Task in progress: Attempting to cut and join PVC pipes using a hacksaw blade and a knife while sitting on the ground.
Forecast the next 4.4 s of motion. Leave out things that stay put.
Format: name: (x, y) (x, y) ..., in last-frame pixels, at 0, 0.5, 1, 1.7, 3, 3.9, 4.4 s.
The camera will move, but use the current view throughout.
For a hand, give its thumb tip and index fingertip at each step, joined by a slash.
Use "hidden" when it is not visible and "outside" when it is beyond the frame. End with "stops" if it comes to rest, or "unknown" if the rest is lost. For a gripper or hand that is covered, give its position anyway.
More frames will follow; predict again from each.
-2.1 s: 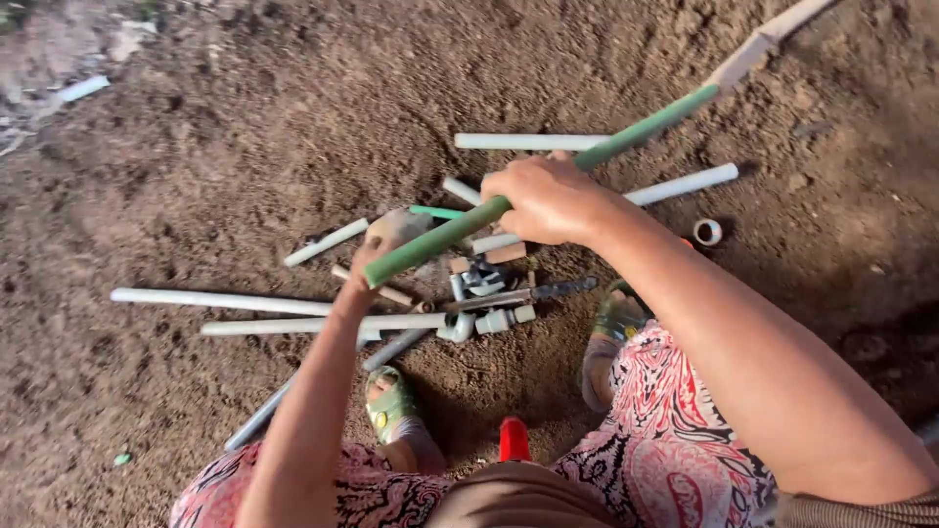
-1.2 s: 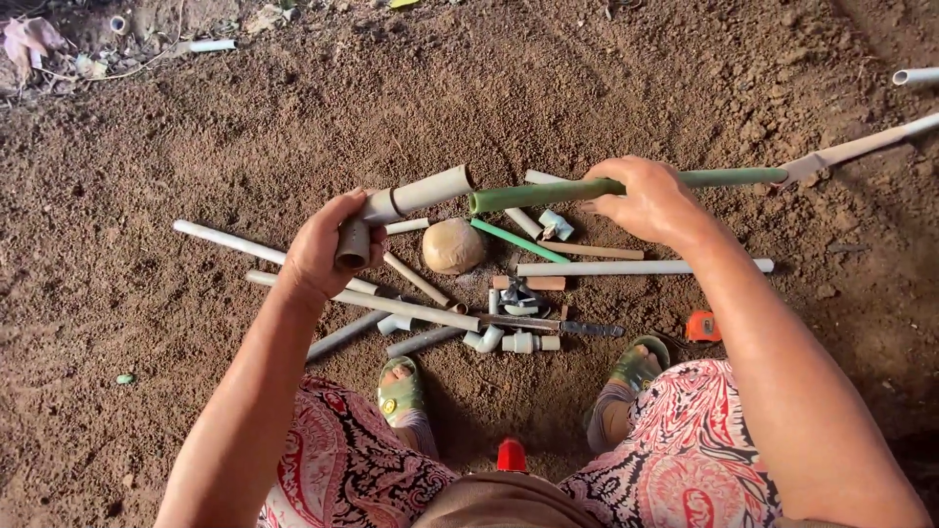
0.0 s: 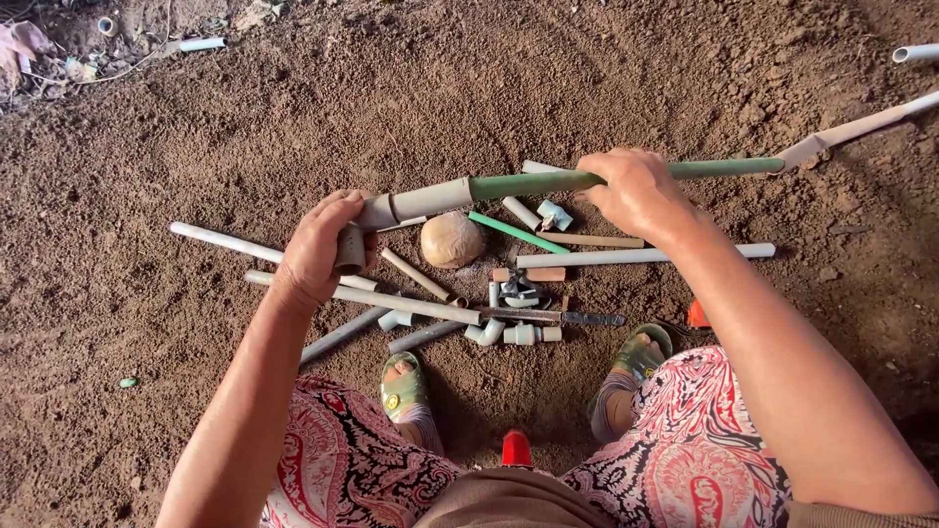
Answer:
long green and beige joined pipe: (713, 169) (695, 174) (692, 189) (696, 189) (697, 209) (643, 186) (643, 186)
grey PVC elbow with short pipe: (399, 207) (470, 229) (465, 229) (462, 236) (355, 214) (363, 198) (352, 209)
left hand: (356, 191)/(371, 199) (454, 220)/(451, 218) (436, 215)/(445, 223) (457, 240)/(443, 226) (347, 223)/(340, 215) (359, 218)/(343, 190) (341, 227)/(327, 202)
right hand: (592, 188)/(573, 172) (552, 209)/(529, 207) (551, 222)/(535, 205) (580, 222)/(563, 216) (596, 220)/(589, 221) (615, 300)/(614, 287) (617, 335)/(627, 323)

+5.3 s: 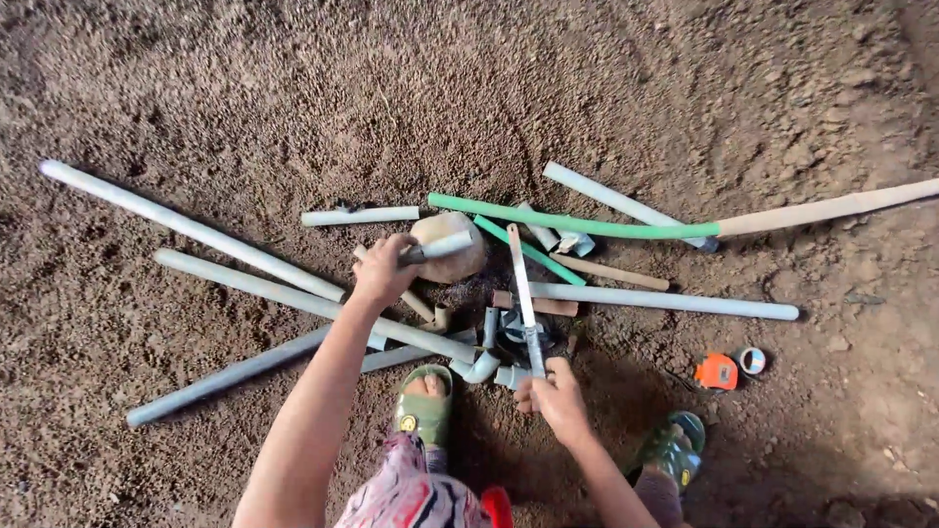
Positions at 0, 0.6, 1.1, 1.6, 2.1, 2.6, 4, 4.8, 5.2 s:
grey PVC elbow with short pipe: (425, 251) (433, 240) stops
hacksaw blade with black handle: (525, 301) (476, 264) (467, 264) (457, 233) (463, 255) (466, 266) (452, 224) (462, 251) (466, 260)
left hand: (421, 269)/(415, 246) (441, 244)/(432, 234) (433, 247)/(433, 234) stops
right hand: (536, 384)/(537, 367) (504, 335)/(500, 318) (492, 332)/(491, 318) (473, 293)/(474, 284) (477, 317)/(479, 307) (485, 329)/(487, 318) (463, 283)/(470, 274) (479, 316)/(484, 305) (481, 333)/(490, 316)

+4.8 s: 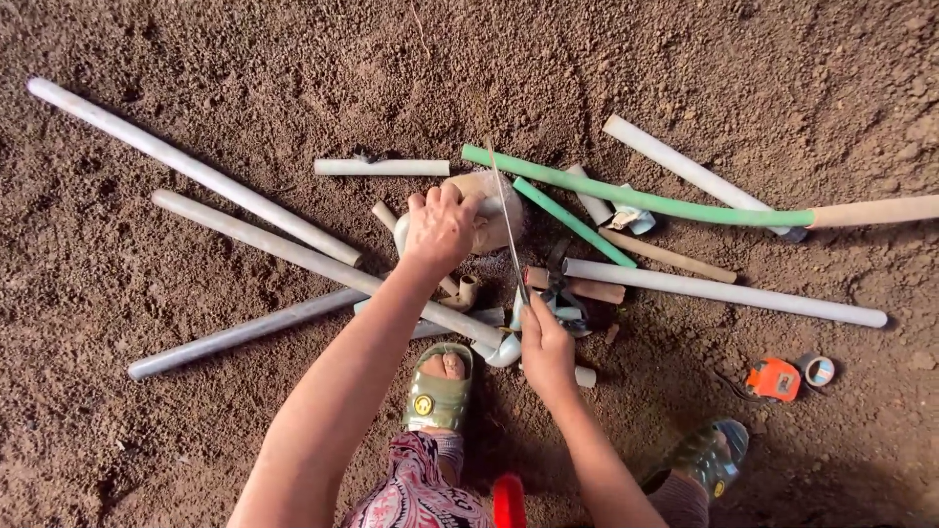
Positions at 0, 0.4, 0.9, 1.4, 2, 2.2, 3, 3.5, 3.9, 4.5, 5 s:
hacksaw blade with black handle: (509, 230) (512, 240) (508, 235) (509, 229) (511, 242) (500, 193) (509, 231) (507, 229) (491, 183) (502, 202) (495, 184)
right hand: (522, 311)/(528, 294) (523, 328)/(533, 307) (520, 320)/(528, 299) (517, 311)/(528, 289) (525, 331)/(535, 303) (512, 271)/(520, 248) (519, 317)/(530, 295) (517, 313)/(524, 290) (511, 267)/(519, 243) (512, 285)/(517, 261) (509, 272)/(521, 249)

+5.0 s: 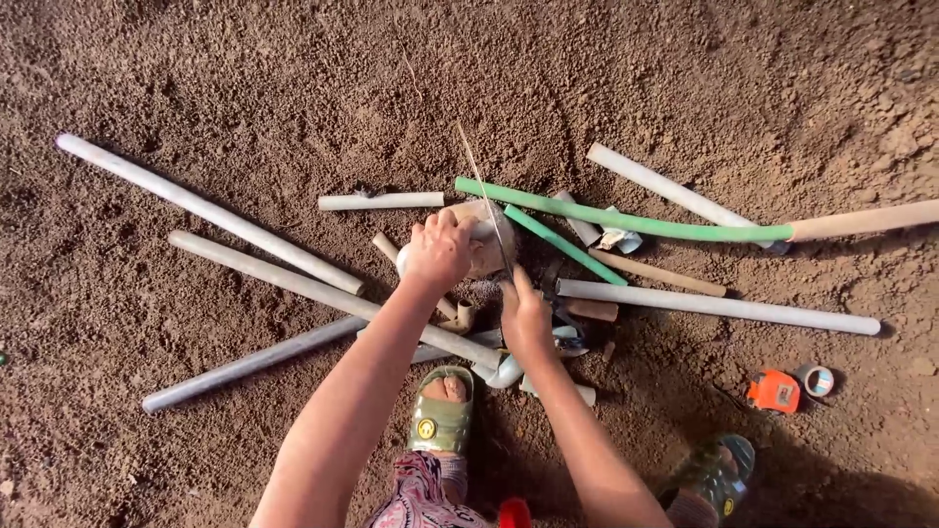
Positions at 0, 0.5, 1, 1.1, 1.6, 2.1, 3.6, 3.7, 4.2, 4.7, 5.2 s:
hacksaw blade with black handle: (487, 205) (485, 203) (486, 204) (496, 233) (490, 216) (483, 205) (505, 265) (505, 265) (484, 204) stops
right hand: (505, 287)/(516, 266) (507, 282)/(516, 260) (503, 281)/(511, 259) (512, 313)/(519, 290) (507, 297)/(516, 273) (501, 284)/(512, 260) (527, 324)/(526, 308) (529, 324)/(526, 308) (508, 274)/(507, 258) stops

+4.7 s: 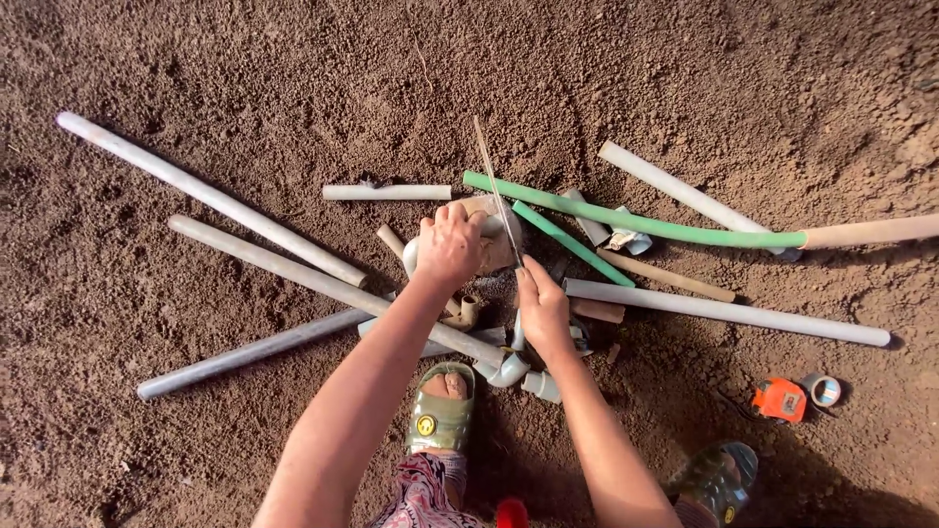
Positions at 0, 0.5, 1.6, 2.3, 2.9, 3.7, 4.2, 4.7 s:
hacksaw blade with black handle: (500, 205) (503, 208) (507, 224) (551, 221) (517, 208) (505, 209) stops
left hand: (473, 243)/(477, 225) (471, 242)/(477, 224) (471, 240)/(475, 228) (479, 238)/(477, 219) (479, 242)/(473, 223) (484, 244)/(479, 225) (472, 249)/(457, 229) (480, 248)/(458, 229)
right hand: (524, 273)/(524, 259) (519, 276)/(519, 264) (523, 303)/(528, 288) (554, 318)/(546, 298) (542, 293)/(537, 279) (529, 288)/(524, 276) (525, 292)/(525, 279) (526, 284)/(522, 271)

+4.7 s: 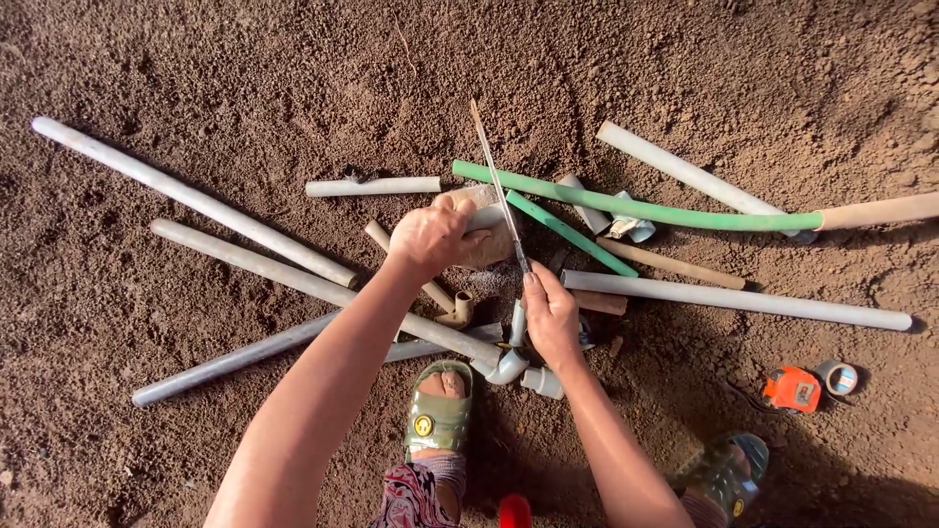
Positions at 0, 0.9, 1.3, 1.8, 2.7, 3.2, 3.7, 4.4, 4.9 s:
grey PVC elbow with short pipe: (474, 220) (459, 233) (457, 235) (467, 229) (471, 225) stops
hacksaw blade with black handle: (500, 195) (494, 196) (490, 198) (502, 198) (502, 185) (502, 186) (505, 199) (497, 174) (500, 187)
left hand: (478, 239)/(455, 220) (461, 261)/(440, 227) (437, 240)/(427, 227) (440, 226)/(439, 225) (446, 222)/(443, 222) stops
right hand: (525, 275)/(522, 262) (522, 278)/(519, 265) (521, 278)/(519, 264) (526, 279)/(529, 264) (526, 263)/(529, 248) (523, 263)/(530, 248) (524, 282)/(532, 267) (512, 258)/(522, 243) (518, 268)/(526, 254)

